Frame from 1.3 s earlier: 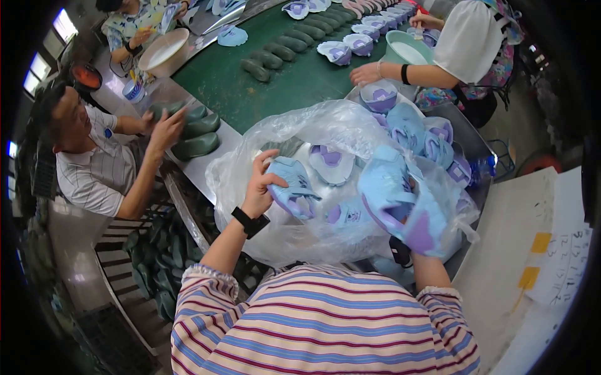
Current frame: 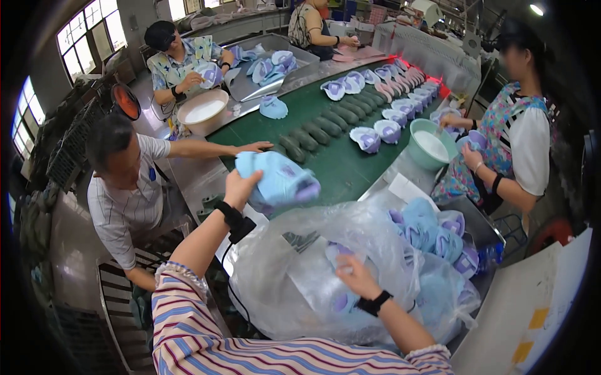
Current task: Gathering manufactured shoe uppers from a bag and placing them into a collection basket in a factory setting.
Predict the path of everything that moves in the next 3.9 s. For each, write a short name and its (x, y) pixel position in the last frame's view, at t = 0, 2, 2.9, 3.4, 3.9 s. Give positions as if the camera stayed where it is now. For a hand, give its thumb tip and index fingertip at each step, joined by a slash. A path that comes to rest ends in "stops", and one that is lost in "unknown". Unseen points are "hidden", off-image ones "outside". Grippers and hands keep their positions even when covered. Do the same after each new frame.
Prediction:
blue and purple shoe upper: (277, 180) (281, 136) hidden hidden hidden
blue and purple shoe upper: (340, 258) (332, 277) (340, 316) (337, 329) (336, 340)
blue and purple shoe upper: (344, 302) (344, 302) (346, 286) (355, 316) (433, 253)
left hand: (260, 172)/(256, 167) (313, 268)/(318, 267) (328, 302)/(333, 293) (334, 321)/(338, 315) (316, 339)/(323, 337)
right hand: (337, 273)/(339, 259) (347, 265)/(352, 262) (365, 315)/(354, 295) (371, 332)/(364, 316) (464, 244)/(457, 241)

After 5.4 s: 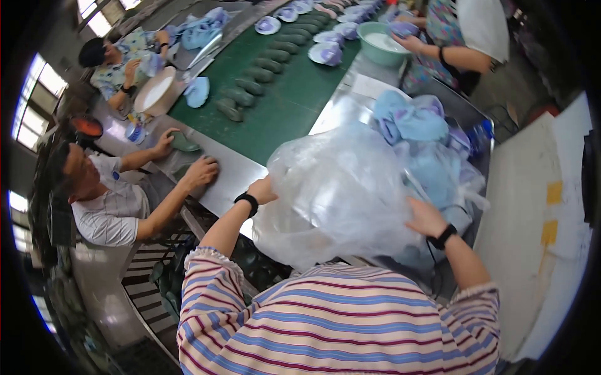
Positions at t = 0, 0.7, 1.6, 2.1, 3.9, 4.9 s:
large clear plastic bag: (338, 197) (356, 216) (448, 357) outside hidden hidden
clear bag of shoe uppers: (439, 187) (439, 187) (439, 187) (439, 187) (432, 197) (428, 194)
left hand: (278, 192)/(270, 175) (323, 257)/(330, 238) (405, 363)/(449, 352) outside (438, 219)/(444, 193) (435, 228)/(436, 210)
right hand: (410, 226)/(409, 199) (343, 267)/(356, 230) outside/(470, 363) outside outside (460, 207)/(460, 188)

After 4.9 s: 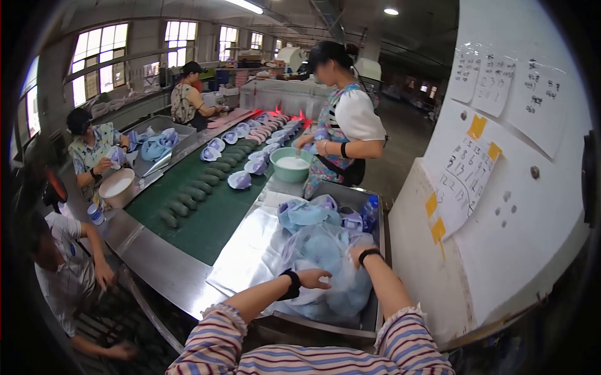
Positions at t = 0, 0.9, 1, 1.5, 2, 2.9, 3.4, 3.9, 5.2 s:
clear bag of shoe uppers: (327, 270) (243, 236) (235, 237) (243, 240) (222, 208) (247, 212) (240, 208) (232, 238) (215, 232)
left hand: (330, 288)/(330, 276) (247, 287)/(244, 270) (251, 300)/(250, 286) (258, 237)/(260, 228) (257, 240)/(246, 219) (252, 243)/(256, 235) (156, 222)/(156, 220) (132, 254)/(132, 258) (157, 265)/(156, 252)
right hand: (359, 269)/(355, 255) (240, 216)/(241, 210) (242, 217)/(242, 213) (284, 206)/(282, 197) (256, 229)/(254, 226) (283, 228)/(279, 220) (305, 220)/(308, 219) (290, 270)/(288, 272) (295, 257)/(297, 255)

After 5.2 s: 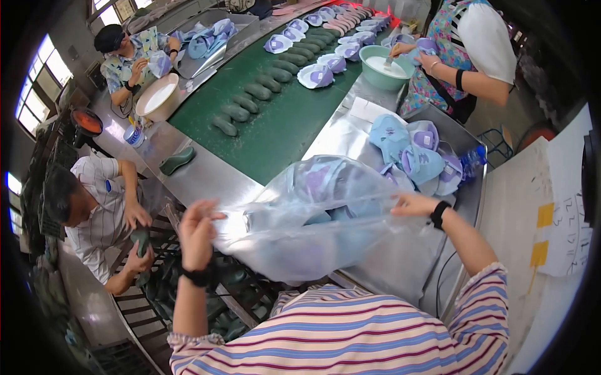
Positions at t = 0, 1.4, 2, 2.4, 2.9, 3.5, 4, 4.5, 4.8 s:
clear bag of shoe uppers: (315, 217) (309, 218) (307, 217) (305, 209) (312, 216) (304, 219) (300, 224) stops
blue and purple shoe upper: hidden hidden hidden hidden hidden (342, 191) (358, 195) (344, 203) (360, 212)
blue and purple shoe upper: hidden hidden hidden hidden hidden hidden hidden (398, 186) (380, 226)
left hand: (210, 221)/(208, 201) (292, 238)/(297, 222) (288, 238)/(289, 219) (278, 160)/(276, 147) (273, 190)/(273, 188) (289, 209)/(293, 205) (324, 192)/(325, 167) (318, 195)/(322, 183) (341, 205)/(340, 184)
right hand: (393, 210)/(393, 202) (334, 229)/(334, 224) (355, 215)/(353, 203) (339, 158)/(338, 139) (367, 178)/(365, 175) (343, 169)/(348, 172) (391, 216)/(392, 176) (408, 204)/(390, 196) (404, 208)/(393, 191)

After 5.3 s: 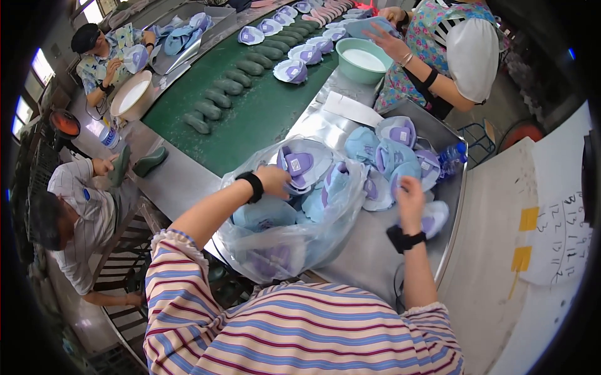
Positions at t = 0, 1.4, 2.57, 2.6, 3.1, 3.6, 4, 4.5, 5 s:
blue and purple shoe upper: (406, 178) (390, 171) hidden hidden hidden hidden hidden hidden hidden
blue and purple shoe upper: (302, 164) (310, 160) (385, 190) (385, 190) (385, 190) (385, 190) (385, 190) (385, 190) hidden
blue and purple shoe upper: hidden (280, 193) (348, 185) (352, 184) (354, 202) (462, 218) (384, 179) (251, 191) (327, 256)
left hand: (283, 191)/(286, 179) (265, 192)/(266, 183) (308, 227)/(313, 179) (309, 227)/(314, 182) (336, 200)/(343, 184) (401, 337)/(432, 325) (324, 374)/(354, 371) (260, 219)/(257, 206) (311, 264)/(318, 264)
right hand: (397, 193)/(402, 180) (321, 173)/(322, 136) (365, 188)/(353, 176) (370, 186)/(353, 175) (370, 215)/(358, 193) (462, 234)/(460, 220) (401, 195)/(408, 181) (321, 207)/(312, 189) (361, 224)/(335, 209)

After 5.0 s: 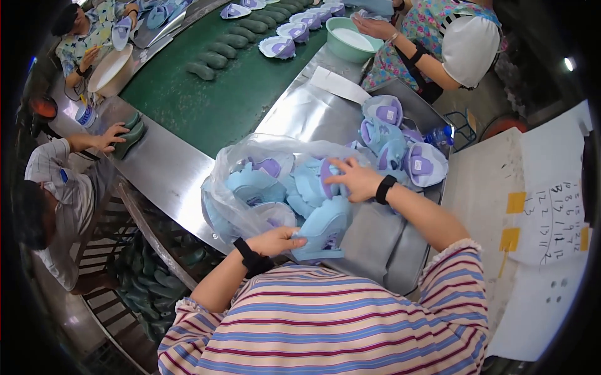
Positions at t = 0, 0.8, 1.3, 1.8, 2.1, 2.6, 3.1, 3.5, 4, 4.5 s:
clear bag of shoe uppers: (277, 192) (277, 192) (277, 192) (277, 192) (277, 192) (277, 192) (277, 192) (277, 192) (284, 195) (266, 203)
blue and purple shoe upper: (322, 230) (259, 165) (298, 130) (314, 157) (333, 156) (269, 126) (183, 125) (150, 54) (158, 43) (158, 43)
blue and purple shoe upper: (315, 185) (361, 152) (351, 172) (407, 176) (394, 183) (385, 174) hidden hidden hidden hidden
blue and purple shoe upper: hidden hidden hidden hidden hidden hidden (311, 187) (311, 187) (307, 191) (281, 174)
left hand: (306, 239)/(312, 239) (235, 173)/(226, 148) (284, 161)/(287, 156) (276, 157)/(278, 157) (298, 149)/(292, 149) (243, 140)/(241, 134) (167, 127)/(169, 131) (159, 82)/(147, 78) (244, 218)/(252, 195) (214, 242)/(210, 235)
right hand: (353, 197)/(327, 182) (382, 154)/(377, 144) (372, 178)/(361, 169) (383, 173)/(369, 160) (394, 176)/(385, 168) (328, 189)/(338, 167) (411, 190)/(422, 167) (376, 202)/(381, 183) (301, 203)/(293, 180) (294, 184)/(296, 166)

